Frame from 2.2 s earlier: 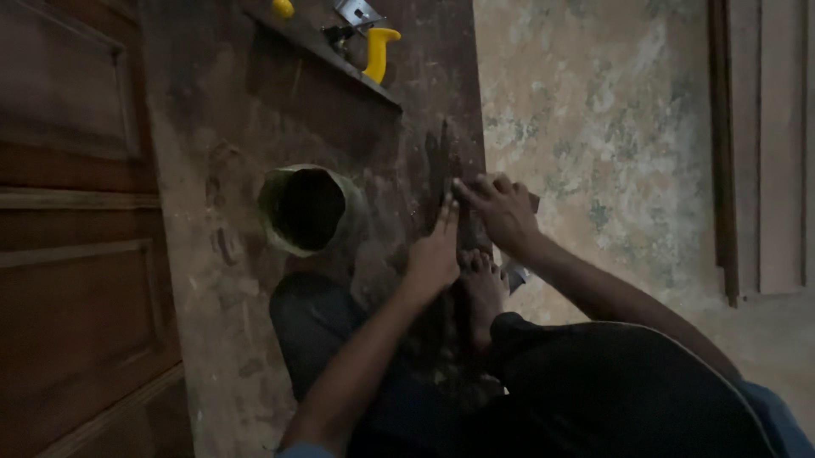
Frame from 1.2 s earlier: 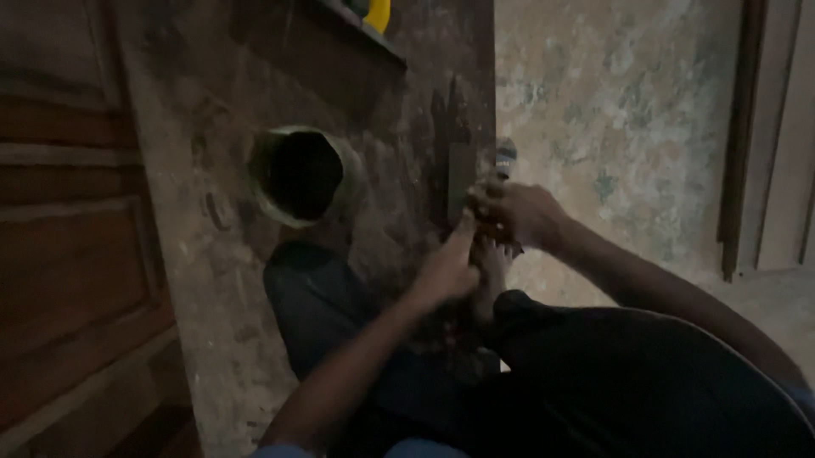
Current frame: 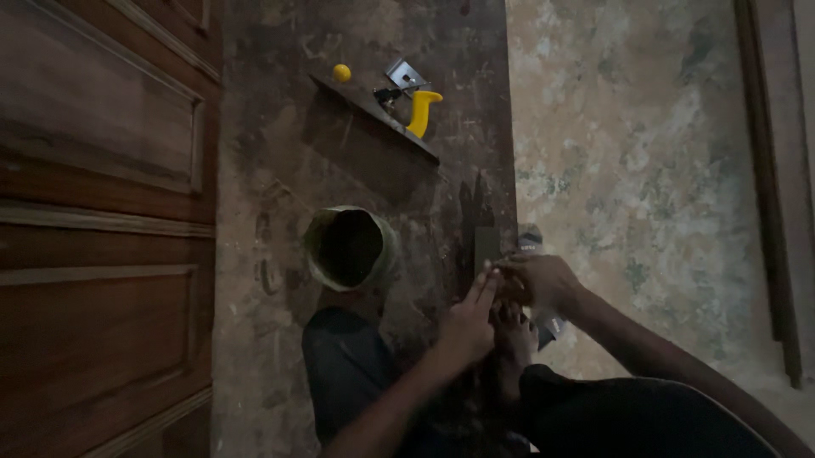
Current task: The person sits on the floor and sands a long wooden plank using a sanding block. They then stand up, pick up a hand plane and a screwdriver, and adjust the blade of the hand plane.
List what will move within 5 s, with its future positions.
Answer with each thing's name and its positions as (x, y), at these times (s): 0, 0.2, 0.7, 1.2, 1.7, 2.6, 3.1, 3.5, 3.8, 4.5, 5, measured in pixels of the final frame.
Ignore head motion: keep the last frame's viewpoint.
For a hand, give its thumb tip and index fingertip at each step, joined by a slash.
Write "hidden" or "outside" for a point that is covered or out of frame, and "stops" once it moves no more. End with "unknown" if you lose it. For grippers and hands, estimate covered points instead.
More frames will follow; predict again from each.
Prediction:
flat metal plane blade: (522, 279) (526, 265) (527, 272) (527, 264) (524, 262) (518, 263) (523, 272) (525, 284) (526, 280) (520, 285) (525, 294)
left hand: (485, 322)/(489, 273) (475, 321)/(483, 270) (472, 322)/(478, 274) (473, 318)/(480, 273) (473, 320)/(479, 270) (469, 315)/(474, 264) (473, 325)/(477, 274) (477, 340)/(481, 283) (472, 341)/(482, 293) (488, 333)/(491, 280) (489, 349)/(494, 292)
right hand: (510, 293)/(494, 259) (511, 281)/(493, 244) (509, 284)/(482, 248) (509, 285)/(484, 252) (513, 277)/(481, 251) (509, 280)/(481, 248) (508, 289)/(482, 257) (509, 298)/(483, 264) (517, 303)/(488, 271) (504, 297)/(496, 270) (505, 298)/(494, 272)

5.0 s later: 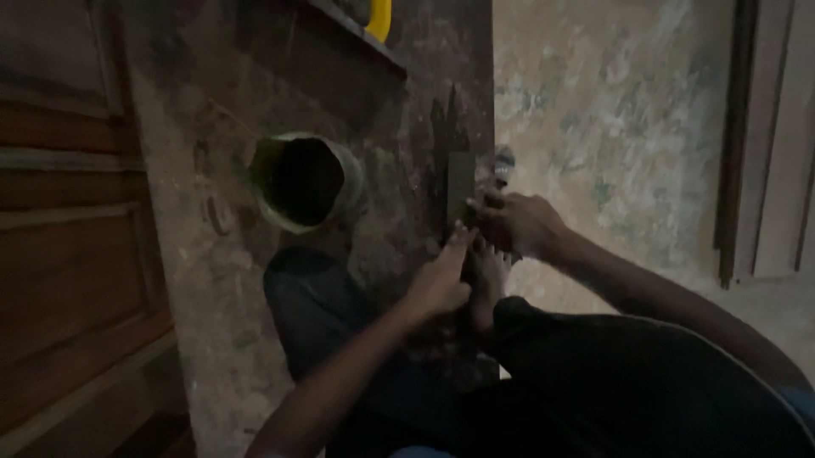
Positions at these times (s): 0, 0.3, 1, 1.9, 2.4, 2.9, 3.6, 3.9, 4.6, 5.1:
flat metal plane blade: (499, 221) (496, 184) (495, 207) (501, 213) (499, 221) (499, 202) (502, 225) (497, 194) (502, 208) (502, 197)
left hand: (461, 280)/(465, 220) (466, 238)/(458, 180) (453, 259)/(461, 207) (440, 277)/(449, 221) (451, 272)/(453, 230) (468, 247)/(461, 202) (460, 291)/(461, 235) (469, 247)/(460, 191) (462, 260)/(473, 217) (457, 255)/(457, 198)
right hand: (478, 227)/(466, 199) (479, 193)/(473, 161) (487, 222)/(470, 178) (487, 236)/(461, 200) (481, 243)/(456, 207) (479, 211)/(468, 175) (481, 235)/(469, 205) (478, 206)/(471, 173) (489, 220)/(470, 181) (484, 221)/(464, 179)

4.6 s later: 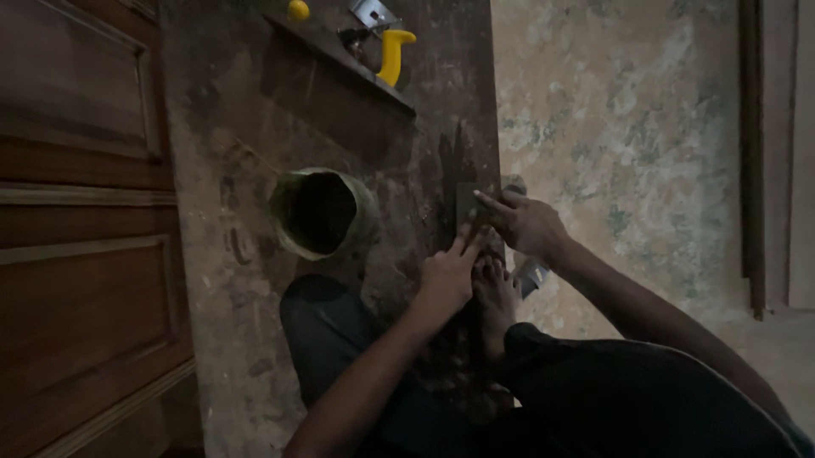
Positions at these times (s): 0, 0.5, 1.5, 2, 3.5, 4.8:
left hand: (472, 267)/(482, 225) (468, 262)/(466, 207) (457, 283)/(465, 236) (478, 263)/(484, 225) (469, 270)/(470, 220) (473, 270)/(482, 232)
right hand: (499, 228)/(479, 191) (494, 229)/(473, 189) (497, 257)/(474, 214) (506, 242)/(480, 202) (496, 239)/(478, 202) (511, 265)/(484, 204)

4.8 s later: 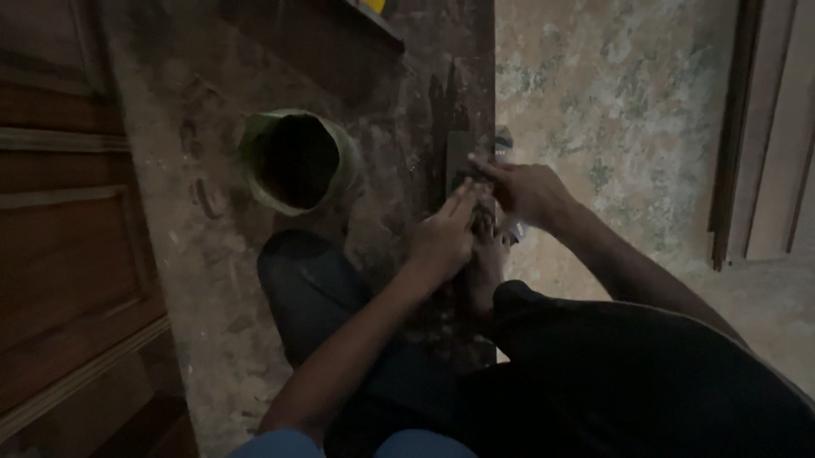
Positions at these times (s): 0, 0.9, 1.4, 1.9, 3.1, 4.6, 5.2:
flat metal plane blade: (504, 186) (498, 206) (496, 192) (502, 203) (498, 195) stops
left hand: (461, 235)/(471, 194) (461, 269)/(454, 213) (447, 251)/(457, 198) (444, 264)/(448, 205) stops
right hand: (500, 229)/(473, 165) (482, 219)/(470, 185) (487, 206)/(468, 167) (486, 219)/(460, 179) (479, 218)/(458, 179) (476, 216)/(456, 178) (474, 222)/(455, 180)

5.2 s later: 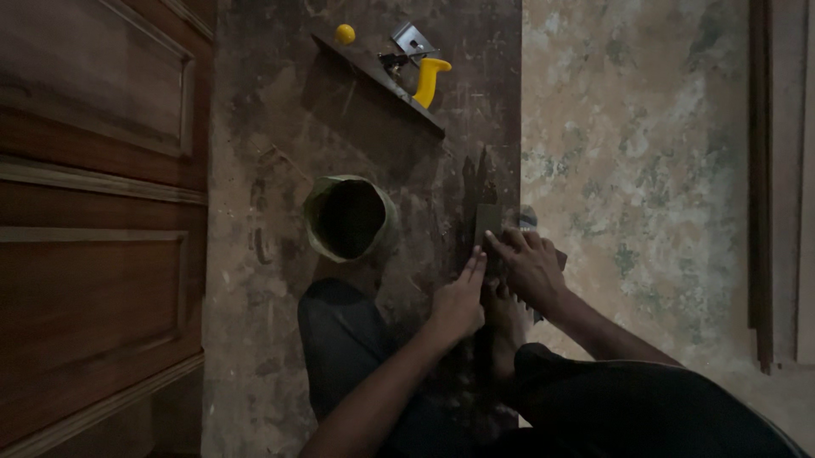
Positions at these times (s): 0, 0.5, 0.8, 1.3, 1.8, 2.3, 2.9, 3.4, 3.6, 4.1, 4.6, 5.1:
flat metal plane blade: (523, 252) (525, 251) (527, 248) (528, 258) (532, 234) (534, 227) (530, 257) (530, 264) (532, 240) (532, 224) (530, 263) (539, 224)
left hand: (476, 309)/(479, 252) (478, 310)/(478, 252) (478, 305)/(480, 247) (472, 308)/(482, 255) (477, 293)/(483, 241) (492, 279)/(492, 223) (491, 294)/(502, 256) (490, 312)/(495, 261) (507, 288)/(501, 230) (509, 281)/(500, 226) (494, 307)/(502, 257) (502, 272)/(499, 217)
right hand: (504, 275)/(489, 235) (505, 270)/(490, 231) (509, 267)/(493, 228) (509, 275)/(492, 236) (513, 250)/(494, 218) (521, 241)/(499, 208) (517, 274)/(497, 239) (516, 277)/(506, 248) (510, 247)/(508, 222) (512, 234)/(514, 210) (520, 276)/(509, 244) (518, 239)/(506, 203)

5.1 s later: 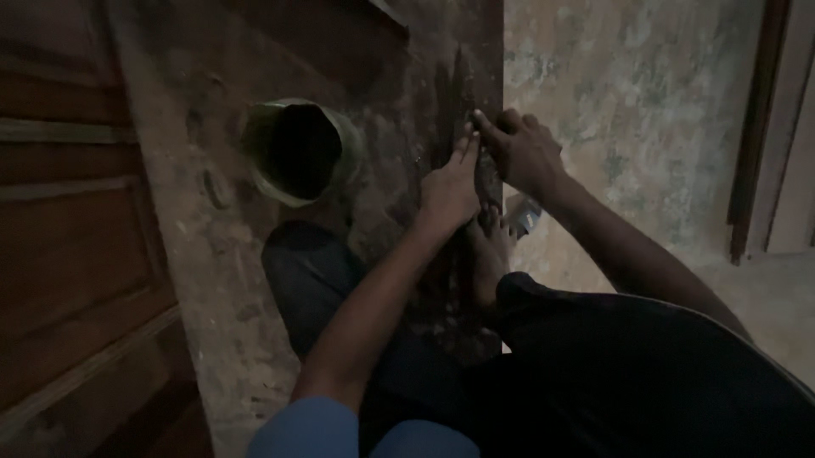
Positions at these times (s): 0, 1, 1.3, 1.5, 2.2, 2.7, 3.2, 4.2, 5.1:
flat metal plane blade: (514, 137) (512, 159) (510, 174) (505, 164) (502, 148) (502, 167) (509, 170) (510, 166) hidden
left hand: (475, 196)/(470, 132) (461, 225)/(460, 164) (459, 233)/(465, 180) (464, 221)/(471, 169) (478, 201)/(464, 141) (461, 224)/(472, 172) (463, 214)/(463, 163) (447, 228)/(459, 171) (358, 205)/(361, 186)
right hand: (491, 156)/(477, 115) (495, 187)/(470, 147) (491, 204)/(461, 164) (503, 186)/(471, 146) (484, 160)/(481, 126) (494, 178)/(478, 141) (488, 191)/(466, 153) (498, 190)/(472, 153) (311, 138)/(314, 137)

